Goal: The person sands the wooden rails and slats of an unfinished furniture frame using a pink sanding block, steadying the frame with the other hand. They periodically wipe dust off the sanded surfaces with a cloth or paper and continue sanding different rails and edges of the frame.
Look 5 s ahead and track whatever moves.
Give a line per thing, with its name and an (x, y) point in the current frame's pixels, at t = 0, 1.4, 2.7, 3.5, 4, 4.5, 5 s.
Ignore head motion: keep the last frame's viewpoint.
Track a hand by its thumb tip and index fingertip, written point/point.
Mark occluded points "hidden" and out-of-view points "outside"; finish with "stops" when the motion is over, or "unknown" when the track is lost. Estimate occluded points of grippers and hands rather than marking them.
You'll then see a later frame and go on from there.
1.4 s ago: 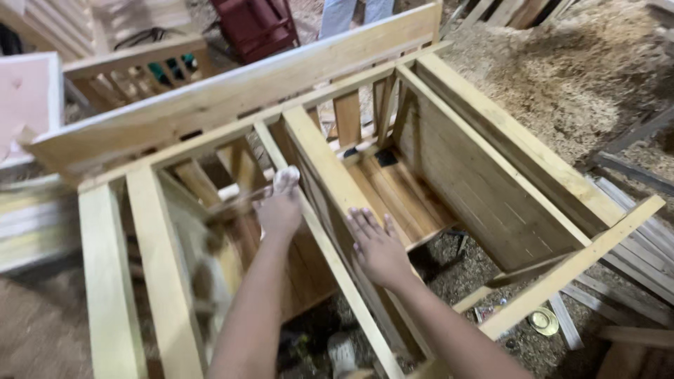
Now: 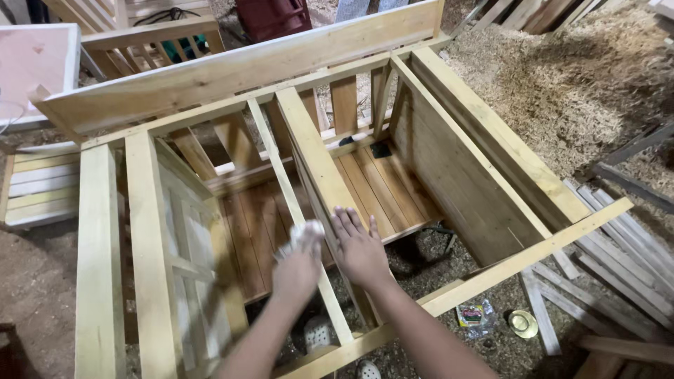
maroon sandpaper sheet with white printed back: (302, 236) (305, 270) (305, 259) (289, 198) (286, 193) (289, 193) (300, 203)
left hand: (317, 253)/(315, 237) (326, 287)/(318, 256) (314, 271)/(307, 248) (297, 203)/(287, 184) (291, 204)/(284, 188) (296, 210)/(289, 192) (311, 213)/(287, 192)
right hand: (338, 240)/(334, 214) (341, 238)/(334, 210) (338, 238)/(333, 210) (339, 233)/(334, 205) (329, 212)/(327, 186) (317, 190)/(319, 164) (316, 187)/(320, 164)

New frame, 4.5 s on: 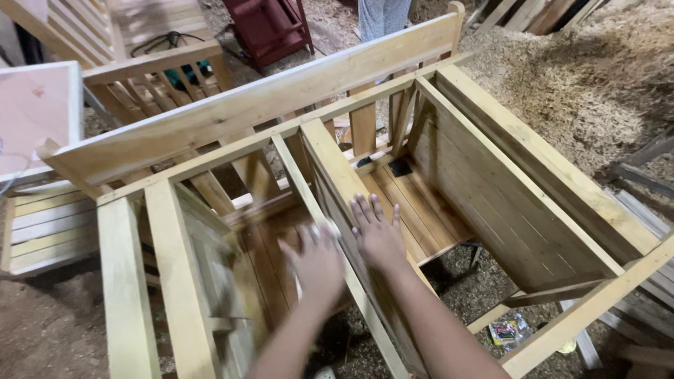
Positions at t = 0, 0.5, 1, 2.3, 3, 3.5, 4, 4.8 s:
maroon sandpaper sheet with white printed back: (323, 232) (339, 245) (284, 165) (326, 228) (405, 326) (364, 265) (367, 270) (389, 326)
left hand: (333, 251)/(322, 230) (353, 256)/(323, 234) (292, 159)/(289, 157) (346, 225)/(322, 210) (453, 311)/(433, 281) (408, 258)/(387, 234) (412, 257)/(391, 236) (442, 303)/(420, 280)
right hand: (355, 228)/(354, 199) (355, 227)/(356, 201) (357, 225)/(359, 200) (438, 297)/(433, 281) (464, 301)/(461, 289) (460, 301)/(458, 291) (461, 303)/(461, 298) (464, 299)/(462, 284)

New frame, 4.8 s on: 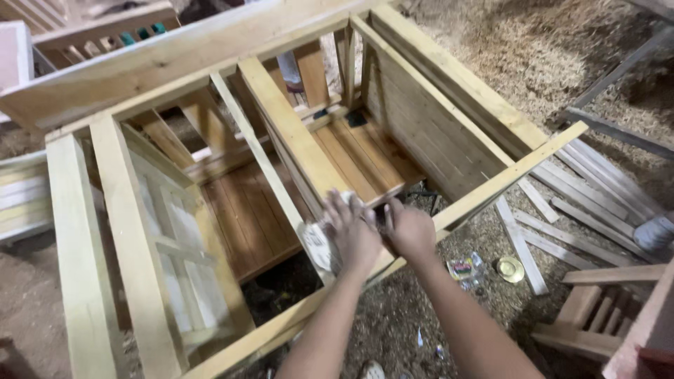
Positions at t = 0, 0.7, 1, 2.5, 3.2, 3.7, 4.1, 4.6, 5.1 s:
maroon sandpaper sheet with white printed back: (322, 238) (290, 183) (324, 236) (286, 180) (318, 186) (331, 206) (302, 166) (358, 148) (325, 189)
left hand: (368, 213)/(350, 198) (325, 168)/(299, 151) (370, 212)/(350, 188) (320, 176)/(341, 163) (373, 222)/(367, 226) (375, 217)/(370, 222) (369, 176)/(362, 177) (342, 97)/(344, 107) (307, 167)/(298, 154)
right hand: (386, 208)/(388, 198) (389, 209)/(388, 196) (387, 209)/(387, 195) (404, 207)/(409, 183) (407, 209)/(416, 180) (410, 206)/(418, 180) (401, 205)/(409, 187) (376, 120)/(368, 128) (327, 200)/(330, 173)

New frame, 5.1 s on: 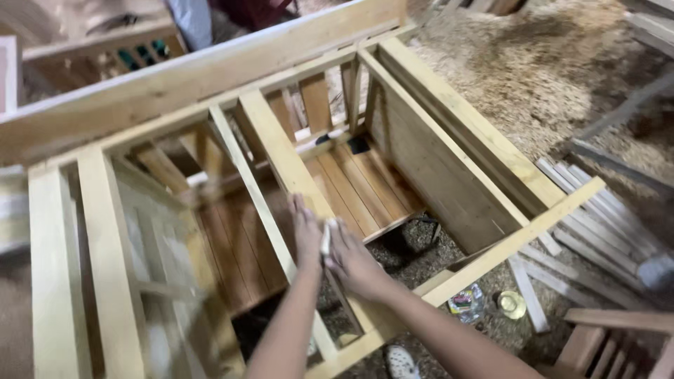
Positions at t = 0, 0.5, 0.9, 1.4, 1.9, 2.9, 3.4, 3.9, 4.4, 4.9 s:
maroon sandpaper sheet with white printed back: (327, 238) (338, 249) (338, 258) (334, 244) (338, 246) (318, 212) (335, 242) (333, 241) (311, 207) (305, 197)
left hand: (309, 211)/(299, 195) (298, 201)/(286, 186) (295, 200)/(283, 184) (293, 200)/(282, 183) (296, 201)/(285, 185) (295, 203)/(286, 188) (299, 205)/(289, 190) (297, 209)/(289, 194) (300, 211)/(290, 196) (300, 213)/(289, 199)
right hand: (330, 252)/(334, 221) (339, 270)/(334, 238) (340, 268)/(338, 236) (335, 255)/(337, 226) (343, 259)/(339, 241) (323, 233)/(321, 206) (338, 261)/(334, 227) (336, 252)/(331, 226) (315, 222)/(313, 195) (312, 209)/(311, 187)

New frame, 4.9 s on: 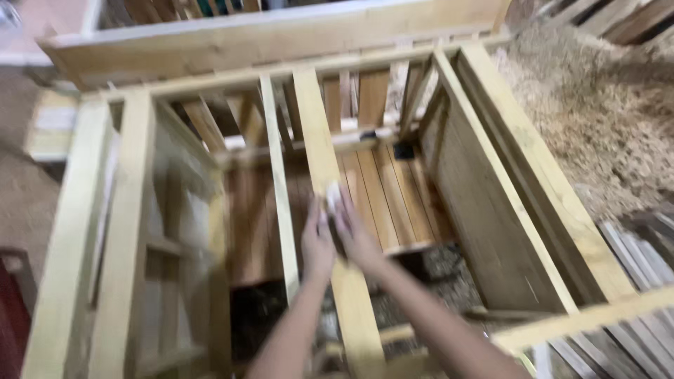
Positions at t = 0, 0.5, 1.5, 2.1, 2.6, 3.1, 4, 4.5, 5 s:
maroon sandpaper sheet with white printed back: (334, 197) (335, 188) (331, 191) (359, 189) (370, 253) (333, 223) (366, 260) (362, 234) (342, 172)
left hand: (324, 213)/(317, 195) (326, 211)/(317, 192) (335, 227)/(335, 216) (333, 214)/(323, 194) (330, 212)/(322, 195) (323, 209)/(322, 192) (327, 210)/(319, 194) (325, 205)/(318, 188) (312, 142)/(307, 129)
right hand: (337, 213)/(343, 188) (337, 206)/(344, 182) (331, 236)/(328, 182) (336, 206)/(345, 171) (357, 247)/(354, 217) (341, 248)/(349, 212) (353, 271)/(354, 240) (350, 243)/(348, 208) (334, 182)/(331, 156)

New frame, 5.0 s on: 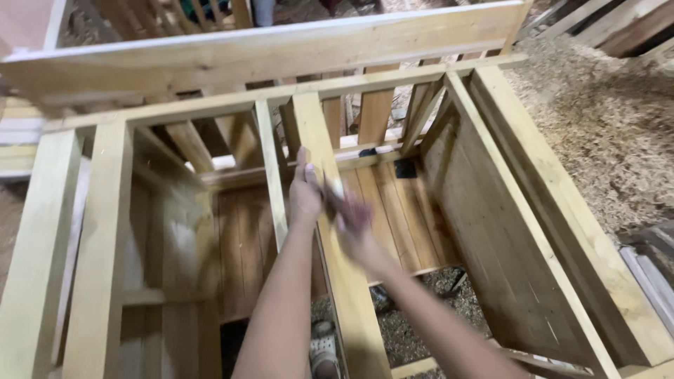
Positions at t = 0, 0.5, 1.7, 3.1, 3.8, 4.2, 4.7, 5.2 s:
maroon sandpaper sheet with white printed back: (344, 205) (330, 130) (330, 149) (337, 121) (330, 130) (327, 150) (337, 195) (343, 201)
left hand: (309, 169)/(303, 153) (308, 152)/(299, 134) (304, 155)/(296, 138) stops
right hand: (335, 216)/(332, 187) (323, 149)/(325, 136) (325, 155)/(321, 128) (324, 134)/(325, 116) (325, 148)/(326, 129) (324, 163)/(320, 137) (332, 206)/(330, 178) (333, 203)/(329, 177)

